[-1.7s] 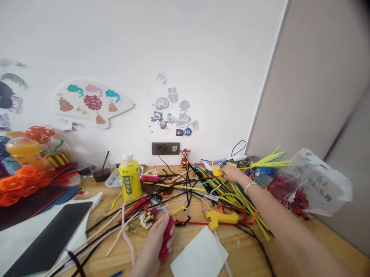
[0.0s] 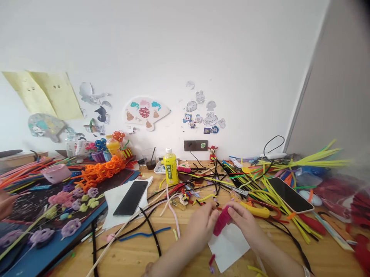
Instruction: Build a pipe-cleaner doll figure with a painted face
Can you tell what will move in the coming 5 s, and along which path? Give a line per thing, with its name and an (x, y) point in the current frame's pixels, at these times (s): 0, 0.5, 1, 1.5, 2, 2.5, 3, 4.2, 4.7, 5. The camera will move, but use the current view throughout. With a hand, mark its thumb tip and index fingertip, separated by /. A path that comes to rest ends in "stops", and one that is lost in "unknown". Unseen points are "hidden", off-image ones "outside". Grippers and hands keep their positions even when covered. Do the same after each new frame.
magenta pipe-cleaner doll body: (222, 220) (230, 215) (224, 219) (221, 231) (222, 229) (219, 234) stops
doll head with painted face and headdress: (184, 198) (188, 195) (200, 193) (215, 204) (217, 203) (218, 205) stops
left hand: (216, 210)/(217, 213) (189, 201)/(188, 196) (201, 189)/(200, 187) (217, 206)/(212, 193) (218, 205)/(212, 199) (220, 208)/(213, 202) (219, 208)/(213, 203) stops
right hand: (227, 208)/(224, 211) (233, 199)/(229, 206) (223, 211)/(217, 205) (213, 221)/(211, 218) (216, 221)/(213, 220) (215, 227)/(213, 213) (217, 226)/(213, 210) (221, 223)/(217, 214) (227, 219)/(221, 206) (225, 222)/(219, 205)

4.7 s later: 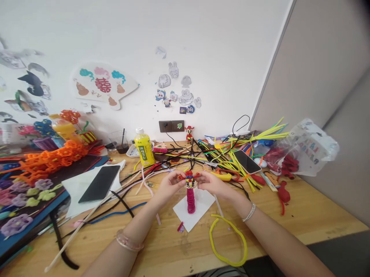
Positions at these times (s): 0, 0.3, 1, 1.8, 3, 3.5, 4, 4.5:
left hand: (188, 181)/(186, 178) (188, 181)/(186, 178) (188, 182)/(186, 178) (189, 183)/(186, 179) (188, 183)/(185, 180) (186, 180)/(184, 177) (188, 182)/(186, 180) (188, 185)/(188, 185)
right hand: (196, 188)/(192, 178) (194, 190)/(190, 178) (191, 190)/(190, 180) (191, 191)/(190, 180) (191, 194)/(190, 180) (191, 195)/(189, 178) (191, 195)/(189, 181) (192, 204)/(188, 190)

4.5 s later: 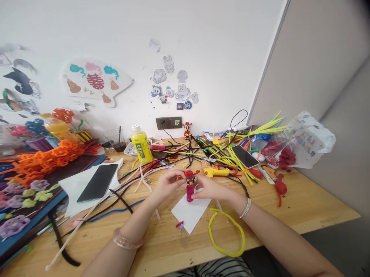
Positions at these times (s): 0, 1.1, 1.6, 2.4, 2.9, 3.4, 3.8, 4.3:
magenta pipe-cleaner doll body: (190, 193) (190, 186) (189, 183) (190, 181) (190, 175) (189, 175) (189, 179) (188, 185)
doll head with painted face and headdress: (189, 177) (182, 167) (178, 166) (176, 167) (177, 167) (171, 172) (165, 175) (165, 175)
left hand: (187, 181)/(186, 181) (178, 170)/(175, 167) (177, 168)/(173, 165) (175, 167)/(171, 159) (175, 167)/(172, 162) (175, 175)/(175, 167) (187, 173)/(190, 171) (186, 175)/(190, 178)
right hand: (191, 199)/(186, 186) (188, 187)/(184, 183) (189, 184)/(184, 181) (190, 179)/(185, 178) (194, 175)/(188, 173) (193, 175)/(188, 173) (190, 178)/(187, 174) (201, 172)/(199, 168)

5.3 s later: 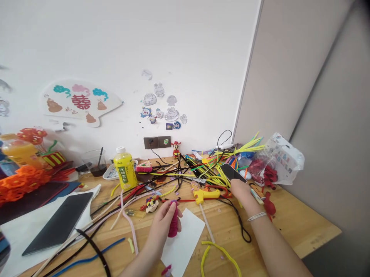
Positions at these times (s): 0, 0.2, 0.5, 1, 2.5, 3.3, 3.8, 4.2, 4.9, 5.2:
magenta pipe-cleaner doll body: (173, 222) (172, 221) (171, 219) (174, 213) (178, 207) (177, 209) (180, 207) (179, 211) (182, 218) (181, 219)
yellow pipe cleaner: hidden hidden (227, 178) (205, 184) (213, 219) (189, 205) (189, 204) (203, 228) (187, 208) (187, 206)
left hand: (177, 201)/(178, 211) (177, 201)/(178, 208) (176, 200)/(176, 205) (183, 205)/(180, 207) (180, 208)/(180, 199) (179, 211)/(182, 194) (178, 213)/(182, 195) (181, 212)/(184, 196) (187, 213)/(190, 209) (187, 211)/(190, 203)
right hand: (229, 185)/(231, 183) (228, 182)/(230, 181) (226, 175)/(228, 178) (200, 187)/(200, 188) (181, 212)/(175, 205) (188, 205)/(179, 197) (187, 203)/(180, 199) (186, 204)/(184, 204) (188, 212)/(184, 203) (189, 210)/(183, 204)

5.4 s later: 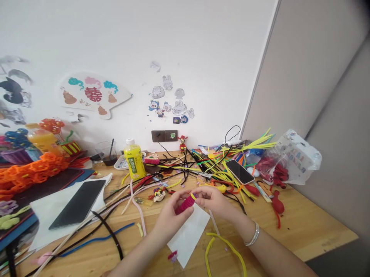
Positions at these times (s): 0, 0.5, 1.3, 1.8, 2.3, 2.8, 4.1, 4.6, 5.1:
magenta pipe-cleaner doll body: (185, 205) (186, 208) (182, 206) (179, 210) (178, 208) (186, 207) (191, 197) (192, 194) (187, 198)
doll head with painted face and headdress: (159, 195) (159, 195) (159, 195) (159, 195) (159, 195) (159, 195) (159, 195) (165, 191) (171, 188)
yellow pipe cleaner: (193, 196) (193, 201) (235, 218) (240, 215) (252, 203) (257, 209) stops
left hand: (193, 207)/(192, 192) (189, 209)/(192, 200) (188, 206)/(189, 198) (185, 193)/(187, 203) (183, 193)/(182, 197) (186, 197)/(186, 196) (187, 203)/(192, 196) (169, 200)/(174, 180) (171, 196)/(172, 181)
right hand: (194, 200)/(189, 196) (190, 204)/(193, 203) (191, 202)/(188, 200) (202, 185)/(199, 184) (219, 171)/(217, 170) (185, 206)/(186, 204) (190, 201)/(187, 194) (191, 195)/(188, 193) (190, 196)/(188, 199)

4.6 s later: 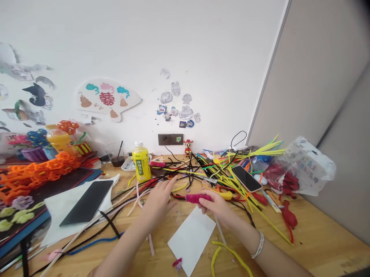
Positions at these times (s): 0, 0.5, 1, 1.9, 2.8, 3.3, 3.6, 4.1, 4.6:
magenta pipe-cleaner doll body: (198, 199) (193, 203) (193, 200) (194, 199) (195, 200) (191, 219) (191, 221) (192, 217) (194, 210)
doll head with painted face and headdress: (171, 195) (177, 192) (181, 190) (182, 189) (183, 192) (185, 199) (186, 201) (182, 193) (178, 225)
left hand: (175, 204)/(180, 184) (177, 200)/(179, 185) (181, 198)/(183, 182) (181, 194)/(182, 176) (177, 191)/(184, 181) (179, 197)/(190, 190) (180, 200)/(191, 193) (177, 191)/(179, 187) (190, 204)/(194, 203)
right hand: (198, 200)/(195, 198) (196, 201)/(194, 204) (197, 200)/(194, 200) (198, 199)/(194, 199) (198, 201)/(194, 200) (189, 225)/(184, 214) (188, 227)/(184, 215) (190, 222)/(186, 212) (191, 215)/(188, 205)

